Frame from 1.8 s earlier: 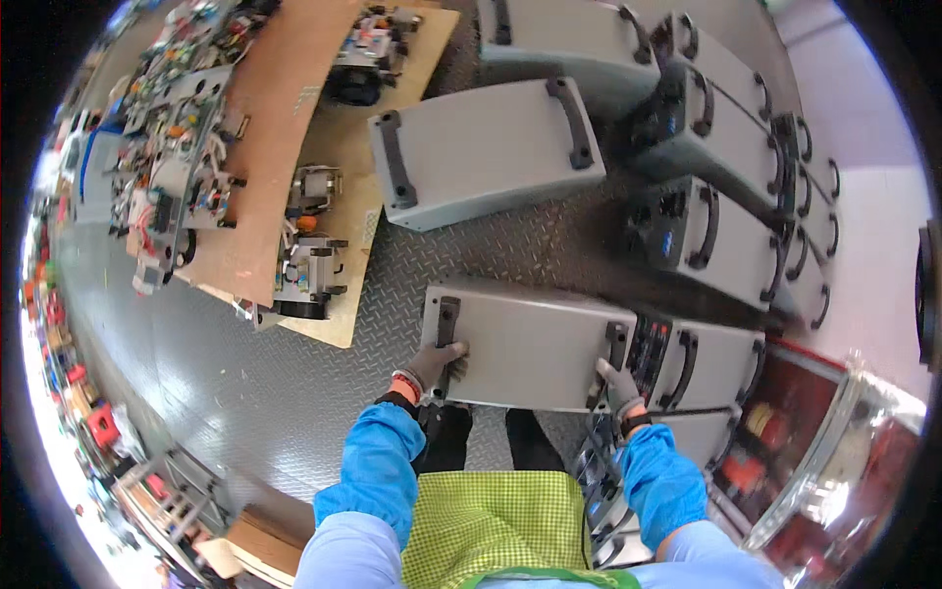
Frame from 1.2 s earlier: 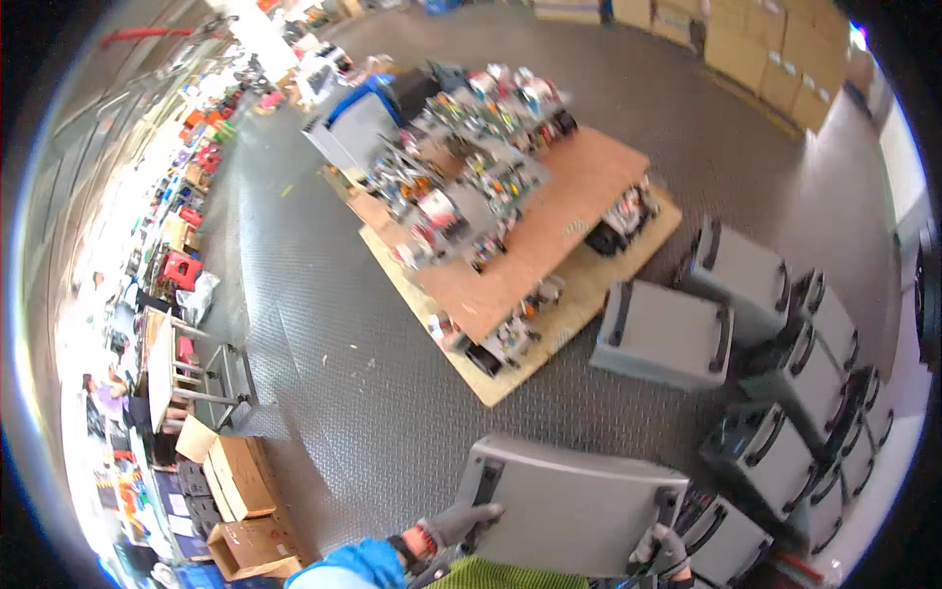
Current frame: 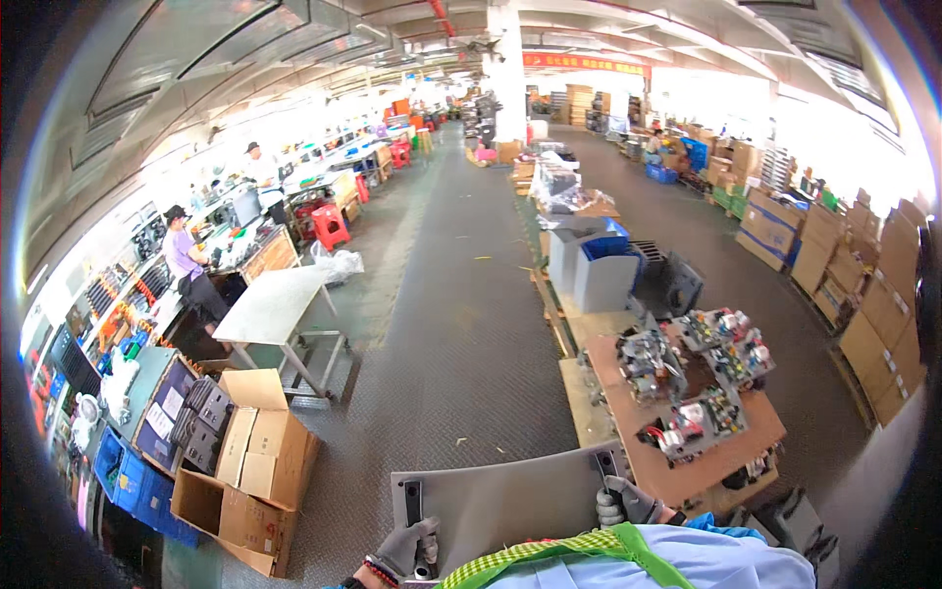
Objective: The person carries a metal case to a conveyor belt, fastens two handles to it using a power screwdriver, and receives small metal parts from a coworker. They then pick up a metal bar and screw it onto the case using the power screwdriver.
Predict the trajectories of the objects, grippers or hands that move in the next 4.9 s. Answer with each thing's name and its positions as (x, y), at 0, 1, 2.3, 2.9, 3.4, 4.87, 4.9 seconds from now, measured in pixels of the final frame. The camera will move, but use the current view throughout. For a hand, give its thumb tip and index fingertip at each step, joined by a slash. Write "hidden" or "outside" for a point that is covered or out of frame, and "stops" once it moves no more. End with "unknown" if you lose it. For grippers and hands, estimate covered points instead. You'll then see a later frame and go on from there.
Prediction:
grey metal case: (508, 508) (407, 250) (414, 175) (407, 163) (402, 153) (384, 144) (384, 144)
black case handle: (608, 486) (465, 251) (441, 178) (431, 163) (421, 154) (400, 142) (399, 141)
left hand: (435, 522)/(431, 533) (372, 262)/(369, 269) (399, 178)/(397, 180) (394, 165)/(393, 167) (392, 154)/(391, 156) (377, 144)/(377, 146) (376, 144)/(376, 146)
right hand: (606, 480)/(614, 500) (462, 248)/(467, 259) (438, 177)/(439, 179) (428, 164)/(429, 164) (418, 154)/(419, 155) (398, 142)/(399, 141) (397, 141)/(398, 141)

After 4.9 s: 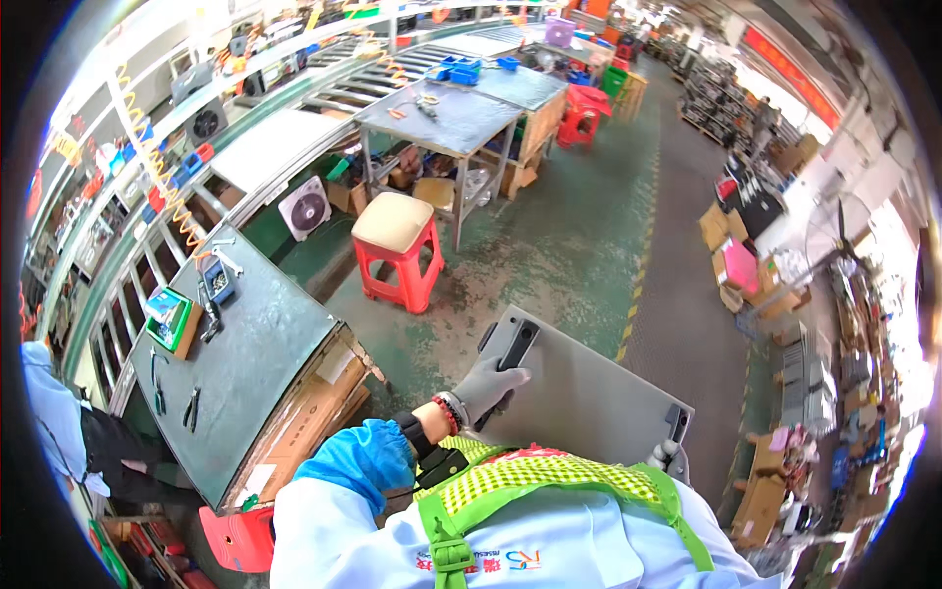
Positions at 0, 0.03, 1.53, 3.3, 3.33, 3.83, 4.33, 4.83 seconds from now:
grey metal case: (581, 398) (578, 385) (284, 114) (280, 64) (281, 63) (268, 81) (263, 73) (269, 51)
power screwdriver: (425, 107) (425, 107) (425, 107) (425, 107) (425, 107) (424, 105) (360, 66) (329, 51)
black case handle: (671, 442) (670, 425) (346, 92) (290, 58) stops
left hand: (529, 384)/(519, 390) (522, 365)/(512, 372) (231, 120)/(242, 129) (244, 85)/(232, 83) (244, 85)/(232, 84) (229, 113)/(220, 107) (235, 103)/(226, 101) (246, 75)/(238, 65)
right hand: (664, 448)/(666, 463) (662, 430)/(665, 445) (343, 68)/(336, 86) (403, 120)/(418, 121) (406, 120)/(421, 120) (416, 106)/(417, 101) (338, 68)/(338, 65) (302, 25)/(301, 22)

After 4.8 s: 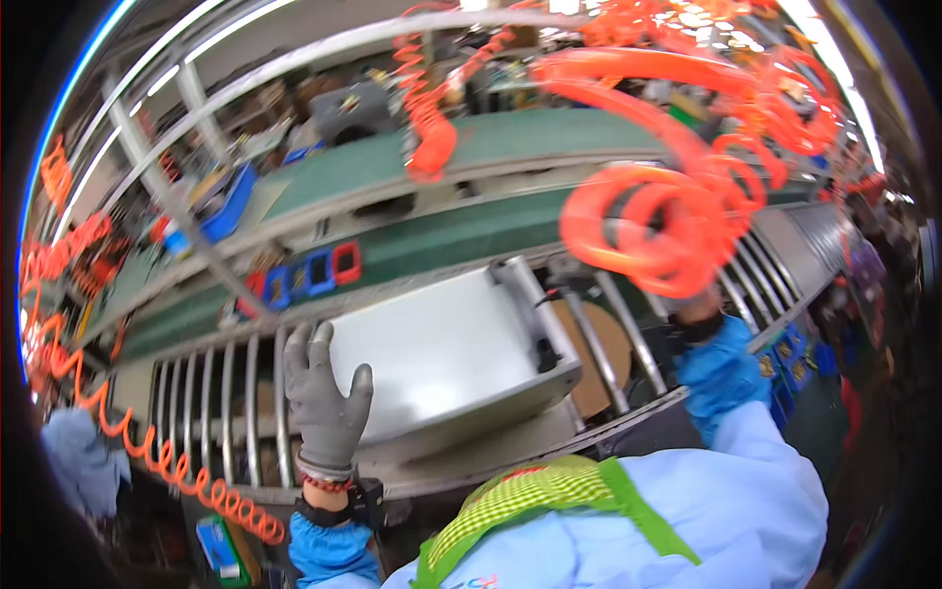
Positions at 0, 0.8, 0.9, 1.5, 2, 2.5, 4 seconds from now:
power screwdriver: (648, 349) (527, 208) (546, 217) (589, 207) (371, 323) (403, 341) (544, 133)
left hand: (359, 373)/(330, 324) (521, 255)/(549, 251) (532, 275)/(563, 261) (544, 295)/(552, 294) (358, 402)/(446, 390) (396, 386)/(448, 368) (474, 262)/(470, 245)
right hand: (625, 224)/(622, 198) (592, 182)/(552, 148) (603, 155)/(558, 142) (571, 150)/(581, 106) (505, 322)/(502, 313) (376, 354)/(357, 329) (507, 146)/(503, 133)

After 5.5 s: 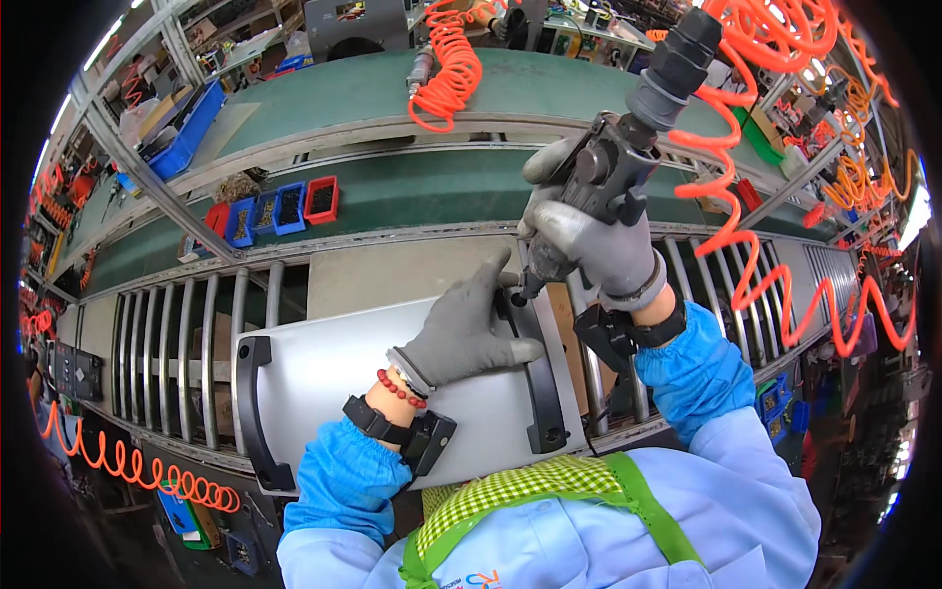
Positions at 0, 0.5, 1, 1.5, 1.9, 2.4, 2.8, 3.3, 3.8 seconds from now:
power screwdriver: (611, 162) (595, 152) (609, 163) (762, 399) (735, 411) (738, 409) (735, 450) (723, 390) (671, 345)
black case handle: (536, 375) (542, 372) (547, 361) (539, 362) (535, 364) (532, 372) (531, 368) (539, 371) (551, 345)
left hand: (537, 353)/(504, 247) (537, 353)/(513, 268) (537, 352)/(524, 293) (532, 336)/(522, 290) (535, 333)/(520, 297) (532, 337)/(521, 297) (531, 339)/(516, 295) (528, 332)/(519, 296) (556, 344)/(504, 280)
right hand: (536, 214)/(539, 174) (525, 209)/(527, 171) (553, 189)/(553, 151) (747, 410)/(723, 299) (655, 427)/(658, 357) (634, 437)/(649, 384) (632, 473)/(643, 407) (607, 430)/(618, 370) (650, 354)/(643, 299)

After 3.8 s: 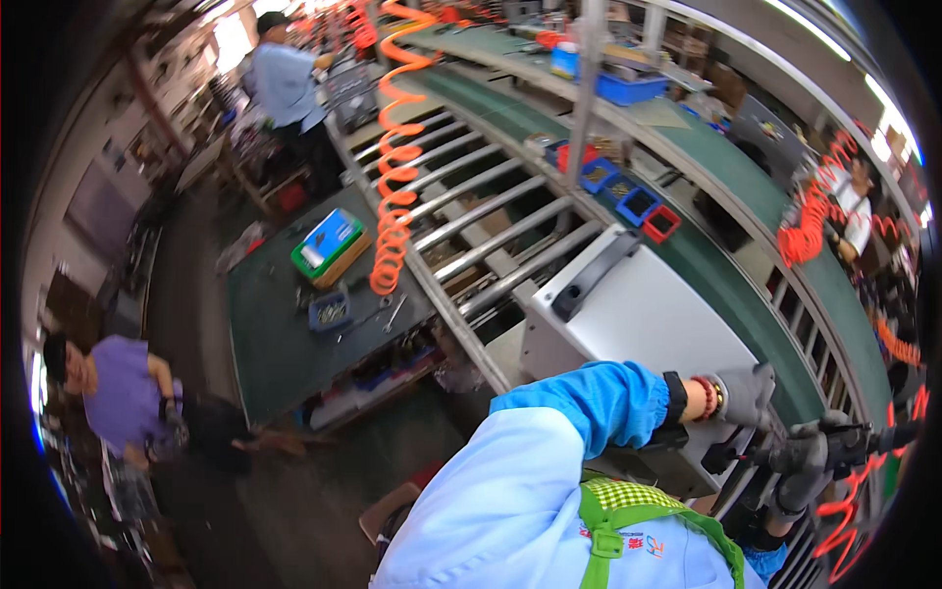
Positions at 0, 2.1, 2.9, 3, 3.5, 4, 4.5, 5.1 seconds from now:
power screwdriver: (824, 446) (826, 325) (830, 338) (830, 344) (839, 428) (702, 569) (654, 588) outside
black case handle: (740, 430) (719, 388) stops
handful of small metal parts: hidden hidden hidden hidden (408, 466) (512, 467) (549, 499) (518, 477)
left hand: (758, 421)/(762, 364) (398, 517)/(406, 518) (365, 521)/(389, 513) (370, 511)/(392, 507) (400, 443)/(413, 447) (525, 443)/(530, 458) (562, 484)/(575, 496) (524, 453)/(542, 461)
right hand: (817, 439)/(829, 412) (847, 311)/(849, 257) (836, 329)/(840, 286) (835, 338)/(840, 296) (830, 416)/(834, 382) outside/(675, 588) (605, 588)/(614, 586) (602, 587)/(614, 588)

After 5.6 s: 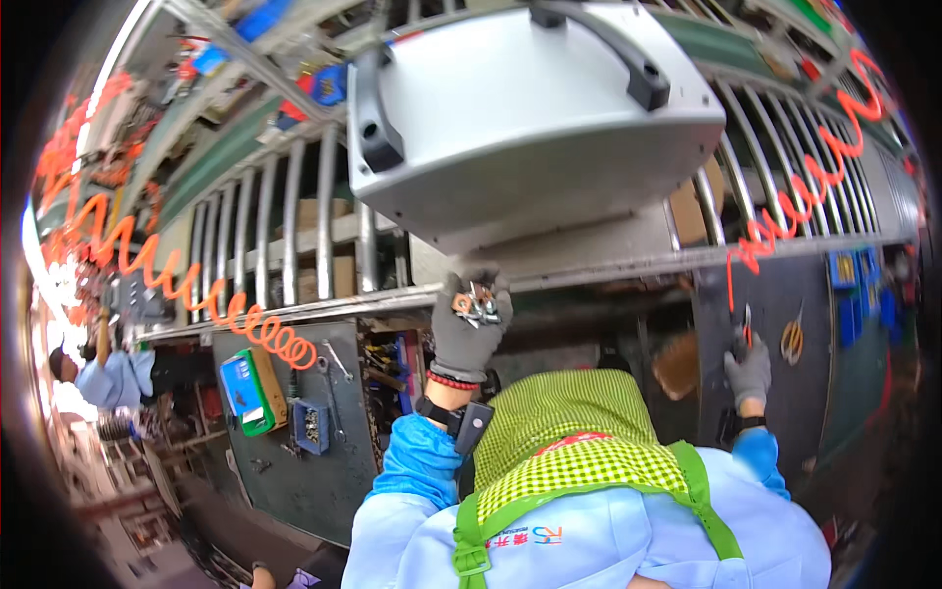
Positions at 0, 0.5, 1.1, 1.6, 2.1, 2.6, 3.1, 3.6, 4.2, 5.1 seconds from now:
handful of small metal parts: (475, 305) (523, 350) (571, 403) (566, 410) (548, 413) (548, 422) (550, 424) (550, 425) (553, 436) (555, 431)
left hand: (449, 278)/(475, 269) (503, 332)/(525, 322) (552, 393)/(568, 377) (546, 402)/(564, 382) (533, 401)/(552, 384) (533, 409)/(563, 393) (535, 411)/(556, 393) (536, 411)/(562, 397) (538, 432)/(560, 409) (550, 420)/(564, 398)
right hand: (728, 356)/(750, 334) (540, 374)/(536, 349) (587, 418)/(591, 401) (572, 427)/(576, 405) (599, 414)/(587, 402) (560, 428)/(560, 413) (569, 417)/(568, 407) (569, 432)/(553, 426) (567, 447)/(570, 428) (560, 439)/(561, 428)

